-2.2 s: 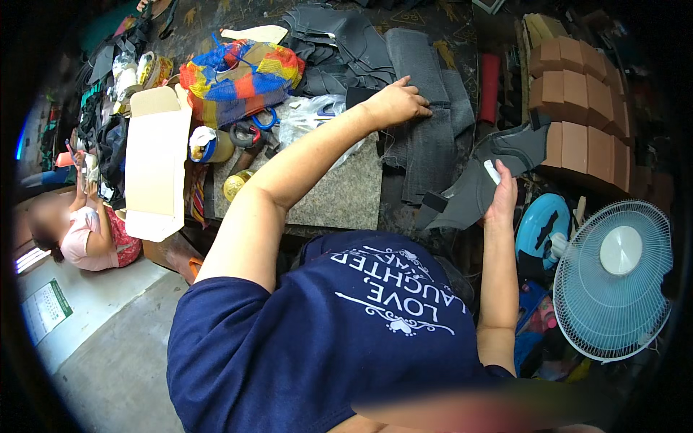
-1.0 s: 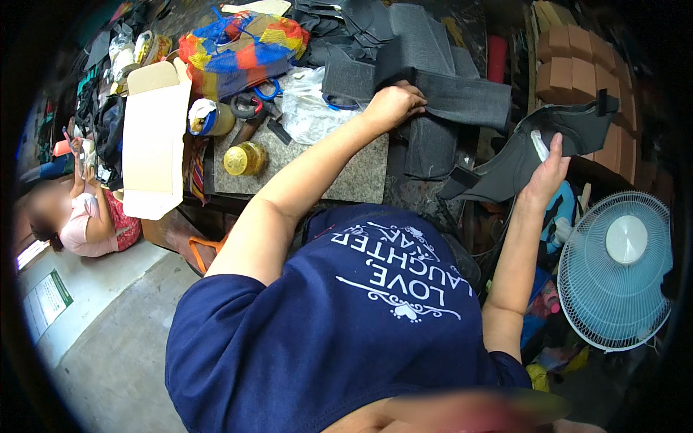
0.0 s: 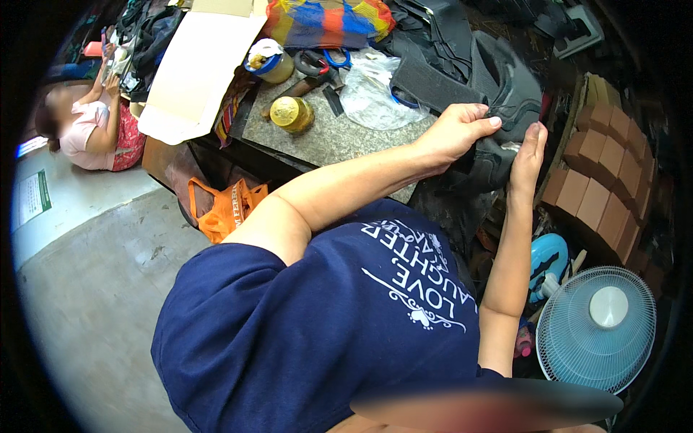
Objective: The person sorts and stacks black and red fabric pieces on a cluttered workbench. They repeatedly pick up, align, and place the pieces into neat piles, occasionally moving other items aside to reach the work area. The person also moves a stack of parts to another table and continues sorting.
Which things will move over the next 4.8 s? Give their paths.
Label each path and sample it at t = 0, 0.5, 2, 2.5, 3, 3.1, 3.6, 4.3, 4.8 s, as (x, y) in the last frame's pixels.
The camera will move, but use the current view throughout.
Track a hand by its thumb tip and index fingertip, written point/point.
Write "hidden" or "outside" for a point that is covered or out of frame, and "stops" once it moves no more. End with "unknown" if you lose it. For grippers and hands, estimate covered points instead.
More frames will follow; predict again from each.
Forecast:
black shoe upper with white label: (507, 135) (448, 91) (379, 86) stops
dark gray lining strip: (476, 114) (411, 117) hidden hidden hidden hidden hidden hidden hidden
dark gray lining strip: (439, 87) (439, 87) (439, 87) (463, 80) (443, 145) (434, 144) (450, 152) (456, 171) (456, 171)
left hand: (499, 123)/(506, 124) (421, 53)/(426, 29) (422, 106)/(446, 77) (488, 108)/(491, 97) (462, 178)/(485, 165) (449, 191)/(468, 166) (474, 148)/(481, 133) (471, 110)/(477, 95) (446, 13)/(449, 6)
right hand: (534, 122)/(527, 115) (432, 159)/(426, 140) (525, 225)/(523, 218) (510, 199)/(510, 188) (477, 169)/(481, 143) (485, 170)/(481, 149) (544, 125)/(538, 118) (481, 135)/(487, 109) (477, 134)/(484, 108)

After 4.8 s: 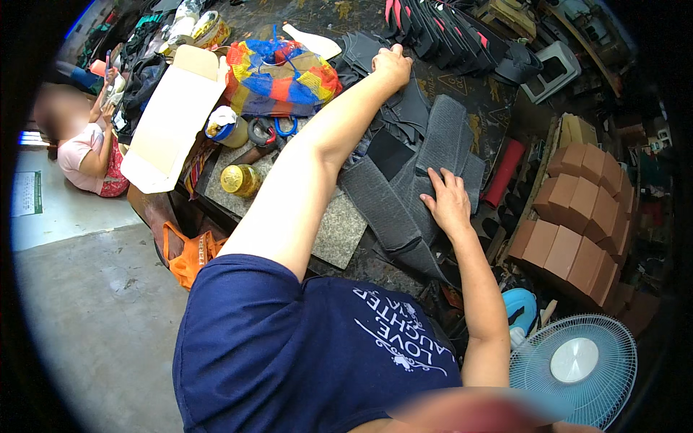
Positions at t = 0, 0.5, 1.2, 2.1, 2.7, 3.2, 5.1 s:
black and pink shoe upper: hidden (411, 107) (504, 202) (412, 180) (360, 198) (323, 159) (324, 159)
dark gray lining strip: (398, 233) (398, 233) (392, 227) (389, 195) hidden hidden hidden
left hand: (402, 72)/(407, 63) (357, 67)/(367, 64) (391, 250)/(415, 245) (387, 159)/(404, 162) (347, 228)/(337, 177) (310, 182)/(307, 149) (428, 170)/(417, 162)
right hand: (425, 196)/(433, 170) (505, 149)/(481, 137) (509, 204)/(499, 202) (429, 164)/(434, 172) (395, 145)/(382, 135) (381, 166)/(382, 143) (491, 194)/(488, 191)

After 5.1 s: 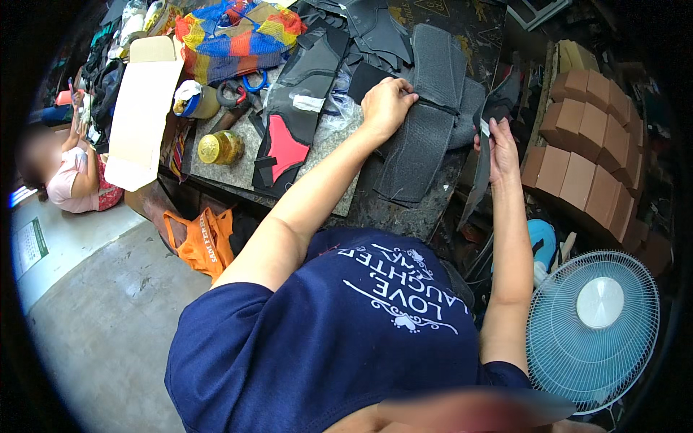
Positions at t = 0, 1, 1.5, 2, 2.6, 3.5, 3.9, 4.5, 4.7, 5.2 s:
black shoe upper with white label: (486, 130) (433, 96) (397, 128) (296, 108) stops
black and pink shoe upper: hidden hidden hidden hidden hidden (371, 15) (451, 86) (493, 151) (503, 150) (465, 133)
dark gray lining strip: (433, 106) (405, 129) (371, 168) hidden hidden hidden hidden hidden hidden hidden
left hand: (420, 97)/(405, 91) (412, 81)/(415, 76) (368, 100)/(356, 67) (289, 131)/(257, 107) (373, 23)/outside (352, 3)/outside (409, 94)/(420, 84) (412, 99)/(405, 92) (406, 90)/(402, 83) (399, 105)/(384, 91)
right hand: (494, 118)/(490, 115) (453, 72)/(463, 60) (430, 71)/(422, 63) (371, 88)/(370, 74) (414, 132)/(414, 107) (419, 123)/(419, 105) (492, 84)/(454, 83) (498, 138)/(495, 131) (510, 137)/(504, 130) (470, 120)/(467, 116)

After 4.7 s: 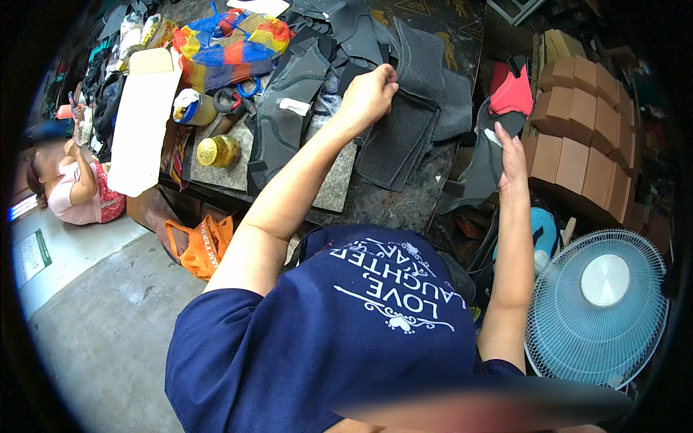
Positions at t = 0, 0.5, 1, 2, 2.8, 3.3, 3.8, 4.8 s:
black and pink shoe upper: (493, 139) (454, 125) (501, 113) (417, 99) (344, 95) (280, 114) (273, 108) (273, 108)
black and pink shoe upper: hidden hidden hidden hidden hidden hidden (332, 7) (486, 121)
dark gray lining strip: (414, 95) (397, 97) (432, 81) (384, 130) (319, 192) hidden hidden hidden
left hand: (392, 87)/(388, 81) (388, 103)/(373, 91) (382, 90)/(395, 85) (379, 75)/(385, 63) (312, 123)/(299, 92) (260, 130)/(241, 106) (379, 25)/(365, 7) (469, 150)/(475, 102)
right hand: (497, 124)/(491, 118) (456, 110)/(453, 107) (490, 98)/(476, 93) (422, 67)/(426, 68) (365, 65)/(361, 65) (399, 132)/(394, 111) (402, 145)/(398, 122) (454, 107)/(445, 101)

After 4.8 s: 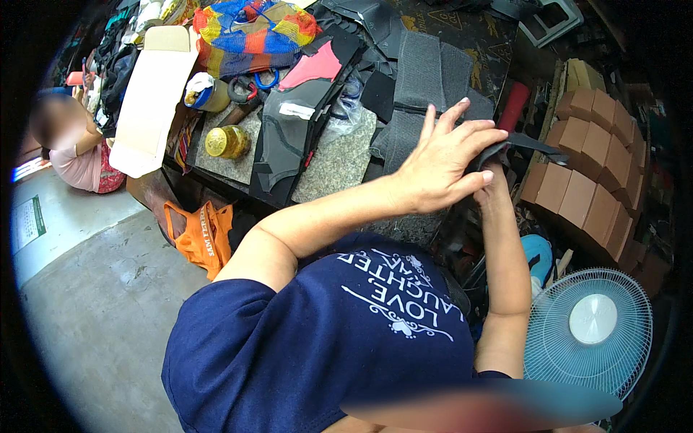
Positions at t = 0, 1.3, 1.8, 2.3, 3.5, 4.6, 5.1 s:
black and pink shoe upper: (504, 148) (451, 117) (427, 142) (294, 99) stops
black shoe upper with white label: hidden hidden hidden hidden (395, 14) (419, 45) (432, 26)
dark gray lining strip: (415, 108) (416, 139) (394, 165) hidden hidden hidden hidden
left hand: (486, 180)/(500, 134) (434, 96)/(435, 96) (405, 113)/(423, 106) (280, 125)/(259, 103) outside (388, 25)/(413, 14) outside
right hand: (474, 131)/(466, 122) (463, 105)/(465, 101) (474, 92)/(447, 86) (382, 88)/(378, 72) (419, 145)/(420, 130) (487, 84)/(478, 84) (486, 46)/(481, 50)

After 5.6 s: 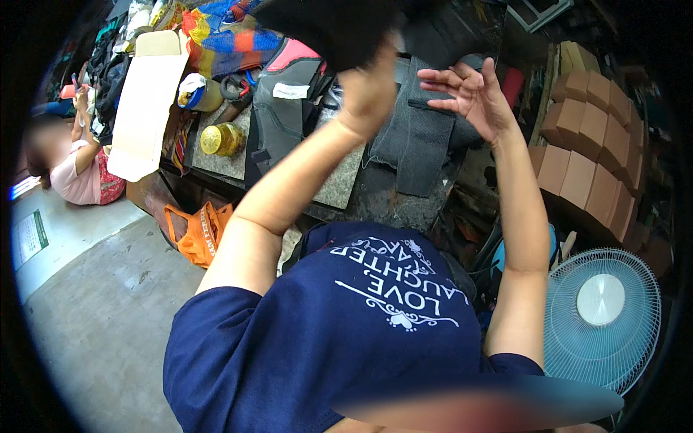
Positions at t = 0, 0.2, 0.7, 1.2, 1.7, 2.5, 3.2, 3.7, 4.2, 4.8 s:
black shoe upper with white label: (341, 27) (463, 102) (452, 138) (487, 136) (501, 123) (404, 135) (273, 96) (286, 84) stops
black shoe upper: hidden (419, 44) (419, 44) (419, 44) (419, 44) (419, 44) (419, 44) (419, 44) (428, 40) outside
dark gray lining strip: (417, 105) (421, 104) (428, 103) (386, 122) (379, 76) (384, 151) hidden hidden hidden hidden
left hand: (384, 55)/(388, 27) (446, 124)/(458, 86) (425, 108)/(407, 89) (369, 126)/(370, 113) (373, 77)/(380, 63) (392, 104)/(399, 77) (249, 103)/(237, 85) (309, 114)/(293, 78) (421, 38)/(423, 18) outside
right hand: (492, 61)/(439, 64) (493, 95)/(482, 86) (480, 113)/(479, 111) (487, 108)/(484, 101) (524, 64)/(519, 49) (423, 49)/(401, 58) (380, 86)/(375, 68) (463, 98)/(489, 73) (440, 95)/(460, 69) (468, 88)/(493, 72)

